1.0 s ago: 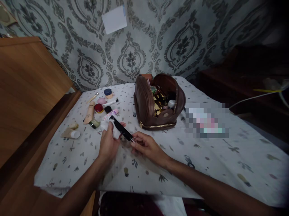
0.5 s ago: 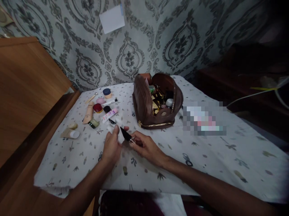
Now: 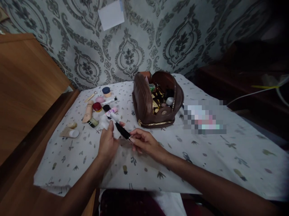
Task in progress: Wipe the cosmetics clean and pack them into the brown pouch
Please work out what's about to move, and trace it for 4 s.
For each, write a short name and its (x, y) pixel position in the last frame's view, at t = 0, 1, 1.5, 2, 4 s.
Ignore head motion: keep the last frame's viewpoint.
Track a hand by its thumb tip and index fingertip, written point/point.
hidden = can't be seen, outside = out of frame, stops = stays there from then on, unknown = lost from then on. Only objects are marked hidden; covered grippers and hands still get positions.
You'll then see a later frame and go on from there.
white cleaning wipe: (109, 125) (128, 136) (132, 125) hidden (143, 139)
black cosmetic tube: (121, 130) (131, 125) (190, 125) (188, 78) hidden
left hand: (115, 120)/(118, 122) (137, 137)/(135, 132) (144, 123)/(142, 125) unknown
right hand: (129, 139)/(130, 137) (138, 142)/(138, 135) (202, 125)/(197, 122) (186, 77)/(186, 76) (153, 126)/(161, 138)

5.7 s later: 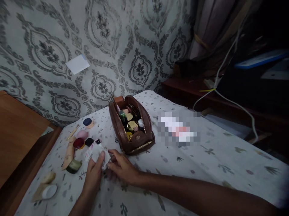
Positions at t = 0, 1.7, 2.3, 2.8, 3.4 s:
white cleaning wipe: (99, 155) (92, 162) (87, 165) (94, 171) (95, 174)
white tube with black cap: (101, 149) (107, 163) (103, 161) (106, 167) (101, 168)
left hand: (105, 152)/(105, 151) (93, 155)/(94, 151) (92, 156)/(94, 153) (87, 158)/(101, 156) (95, 159)/(102, 159)
right hand: (107, 164)/(104, 153) (108, 166)/(108, 160) (106, 166)/(106, 161) (103, 173)/(106, 172) (103, 180)/(107, 183)

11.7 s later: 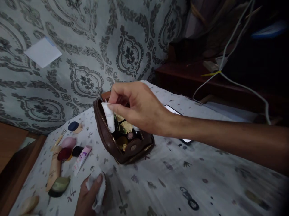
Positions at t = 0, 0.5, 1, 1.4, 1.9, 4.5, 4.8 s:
white cleaning wipe: hidden hidden hidden (92, 191) (76, 180) (91, 194) (68, 199)
slim beige concealer with metallic cap: (58, 140) (58, 140) (58, 140) (58, 140) (58, 140) hidden (107, 174)
right hand: (112, 106)/(113, 111) (117, 126)/(117, 132) (111, 123)/(107, 125) (72, 197)/(52, 213) (86, 177)/(83, 175) (86, 189)/(93, 204) outside/(87, 202)

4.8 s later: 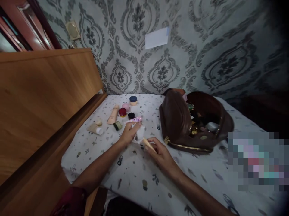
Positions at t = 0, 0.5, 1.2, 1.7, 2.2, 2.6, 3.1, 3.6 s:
white cleaning wipe: (140, 134) (140, 137) (146, 140) (145, 140) (145, 158) (143, 163) (148, 152) (146, 143)
slim beige concealer with metallic cap: (147, 143) (147, 137) (137, 128) (138, 128) (149, 139) (152, 142) (158, 134) (150, 143)
left hand: (143, 122)/(139, 131) (142, 122)/(145, 126) (149, 127)/(147, 134) (146, 127)/(145, 131) (157, 150)/(155, 152) (157, 161)/(157, 159) (157, 135)/(150, 148) (147, 126)/(149, 127)
right hand: (144, 145)/(145, 144) (148, 141)/(145, 143) (148, 143)/(148, 151) (145, 151)/(147, 155) (152, 139)/(149, 143) (163, 131)/(159, 134) (157, 137)/(151, 136) (151, 146)/(157, 151)

